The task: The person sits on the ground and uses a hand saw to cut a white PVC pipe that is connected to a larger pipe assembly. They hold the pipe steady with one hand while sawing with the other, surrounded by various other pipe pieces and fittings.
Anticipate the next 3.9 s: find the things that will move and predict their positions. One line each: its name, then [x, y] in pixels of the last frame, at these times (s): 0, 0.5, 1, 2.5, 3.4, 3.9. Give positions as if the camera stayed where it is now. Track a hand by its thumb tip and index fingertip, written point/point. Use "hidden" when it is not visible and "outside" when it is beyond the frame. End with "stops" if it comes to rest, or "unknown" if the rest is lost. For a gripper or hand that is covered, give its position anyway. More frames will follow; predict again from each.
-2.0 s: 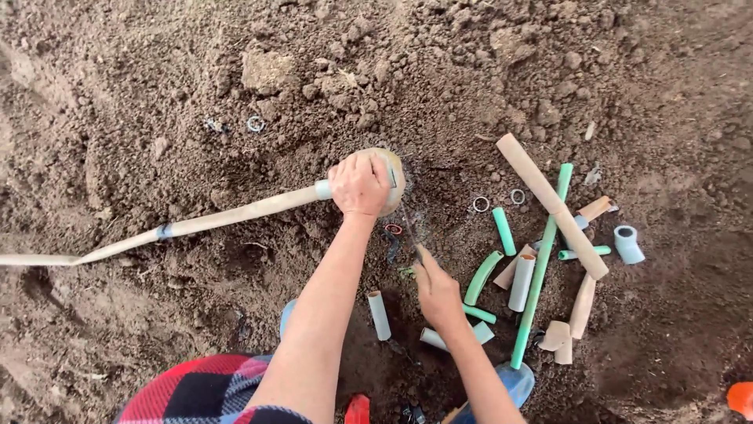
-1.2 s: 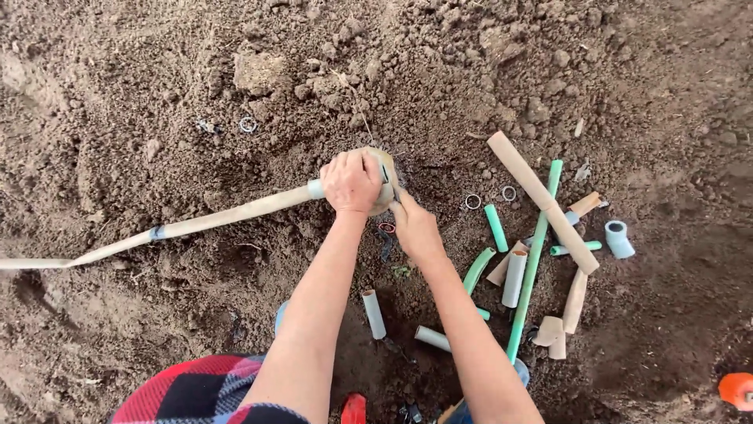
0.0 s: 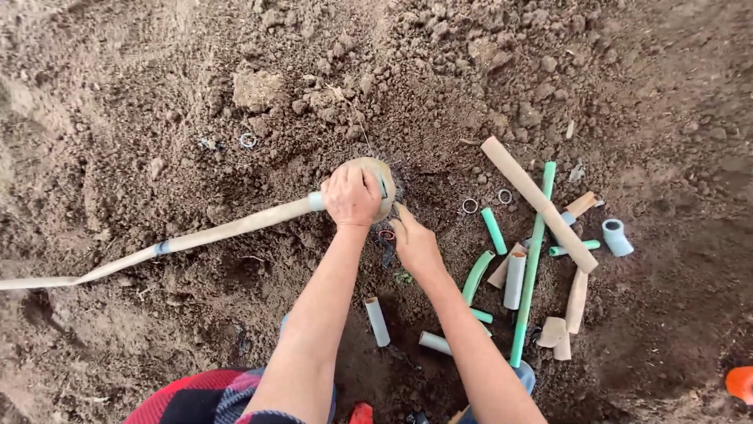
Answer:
thin metal saw blade: [381, 179] [396, 213] [397, 215] [380, 170] [378, 164] [375, 161]
right hand: [396, 222]/[399, 204] [413, 254]/[414, 235] [414, 265]/[414, 244] [397, 215]/[400, 200] [403, 219]/[402, 197] [399, 213]/[402, 194]

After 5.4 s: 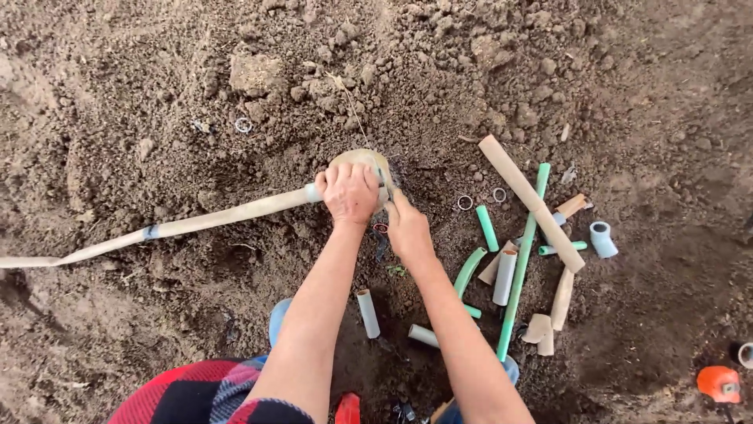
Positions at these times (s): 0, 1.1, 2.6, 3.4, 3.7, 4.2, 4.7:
short pale gray PVC pipe: [345, 186] [342, 182] [342, 182] [363, 186] [382, 197] [427, 280] [411, 285]
thin metal saw blade: [372, 155] [371, 155] [374, 153] [397, 164] [434, 227] [524, 345] outside
left hand: [369, 165]/[362, 171] [368, 165]/[361, 172] [369, 162]/[362, 167] [393, 198]/[384, 165] [403, 218]/[403, 185] [468, 303]/[464, 270] [464, 302]/[456, 263]
right hand: [391, 205]/[395, 186] [389, 207]/[391, 184] [388, 211]/[391, 189] [409, 211]/[411, 207] [456, 264]/[445, 243] outside/[518, 369] outside

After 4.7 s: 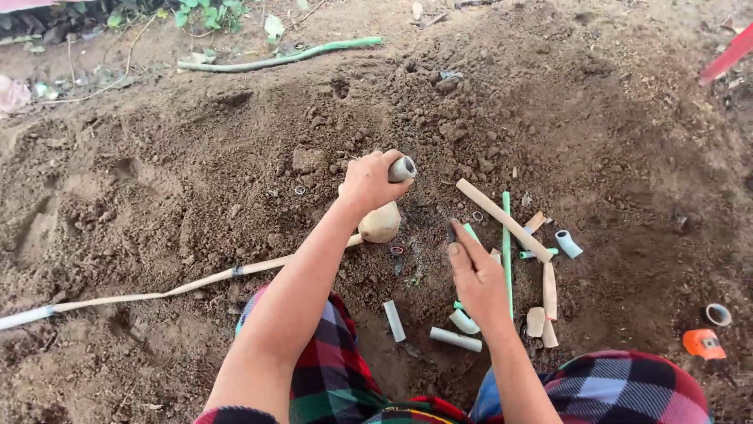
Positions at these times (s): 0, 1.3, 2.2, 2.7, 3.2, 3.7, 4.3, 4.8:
short pale gray PVC pipe: [379, 178] [355, 215] [353, 217] [353, 211] [352, 211] [353, 212] [357, 215] [356, 218]
thin metal saw blade: [447, 224] [390, 204] [388, 214] [372, 189] [382, 205] [374, 195] [384, 210] [377, 200]
left hand: [408, 182]/[400, 163] [372, 215]/[370, 203] [371, 214]/[365, 209] [366, 205]/[366, 205] [367, 203]/[366, 205] [367, 206]/[367, 206] [370, 209]/[370, 207] [367, 213]/[367, 210]
right hand: [455, 244]/[454, 226] [410, 243]/[411, 234] [409, 243]/[408, 240] [384, 213]/[387, 212] [394, 228]/[394, 225] [389, 225]/[391, 223] [398, 231]/[397, 231] [392, 223]/[392, 221]

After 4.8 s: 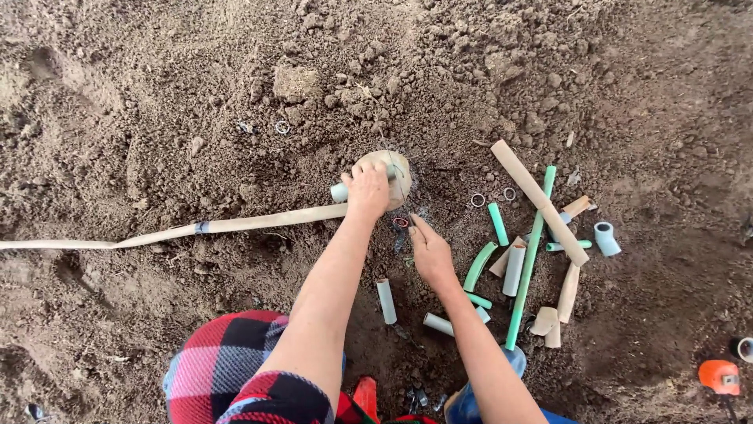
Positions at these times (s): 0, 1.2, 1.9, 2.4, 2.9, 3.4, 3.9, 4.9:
thin metal saw blade: [398, 184] [401, 185] [401, 188] [403, 192] [394, 166] [395, 163] [401, 190] [391, 159]
right hand: [415, 226]/[413, 214] [420, 228]/[418, 216] [416, 233]/[417, 218] [423, 237]/[420, 223] [409, 214]/[412, 203] [406, 211]/[408, 199] [416, 238]/[417, 222] [401, 210]/[406, 196]

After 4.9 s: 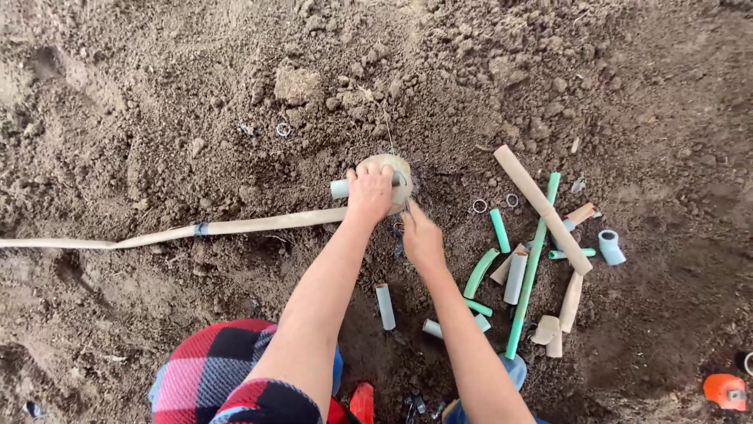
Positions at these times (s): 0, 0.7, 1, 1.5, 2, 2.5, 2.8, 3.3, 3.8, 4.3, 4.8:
thin metal saw blade: [397, 163] [406, 200] [398, 174] [395, 168] [399, 162] [397, 162] [405, 164] [399, 168] [401, 203] [398, 190] [396, 187]
left hand: [388, 183]/[383, 179] [391, 185]/[382, 176] [390, 179]/[381, 173] [384, 177]/[382, 175] [393, 189]/[388, 174] [386, 182]/[383, 178] [393, 188]/[386, 179] [391, 171]/[383, 176] [383, 166]/[378, 173] stops
right hand: [407, 214]/[411, 200] [418, 240]/[420, 225] [412, 224]/[416, 210] [407, 213]/[412, 198] [412, 214]/[415, 199] [415, 210]/[414, 200] [419, 215]/[415, 208] [418, 217]/[417, 207] [417, 252]/[415, 237] [412, 245]/[412, 233] [410, 244]/[409, 234]

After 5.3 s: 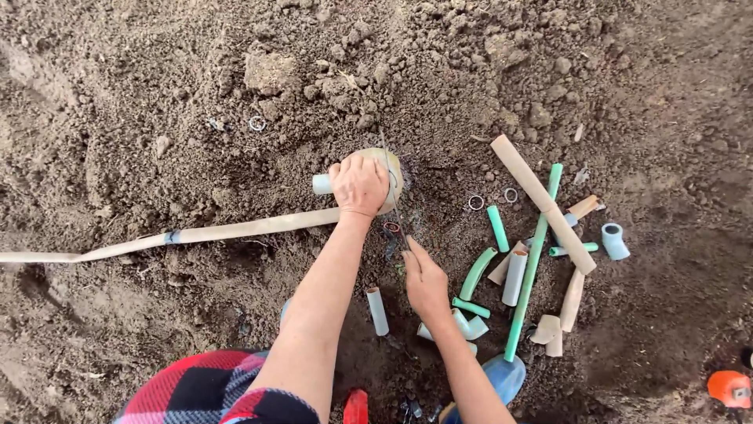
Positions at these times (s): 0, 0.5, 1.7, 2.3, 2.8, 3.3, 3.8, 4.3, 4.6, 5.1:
thin metal saw blade: [392, 187] [390, 182] [386, 156] [391, 174] [387, 152] [396, 209] [387, 158] [386, 148] [396, 192] [394, 172]
right hand: [410, 255]/[409, 239] [407, 244]/[406, 231] [401, 204]/[404, 192] [410, 229]/[411, 217] [400, 207]/[402, 195] [407, 260]/[409, 245] [402, 208]/[404, 197] [401, 203]/[404, 192] [414, 252]/[413, 236] [401, 226]/[402, 212]

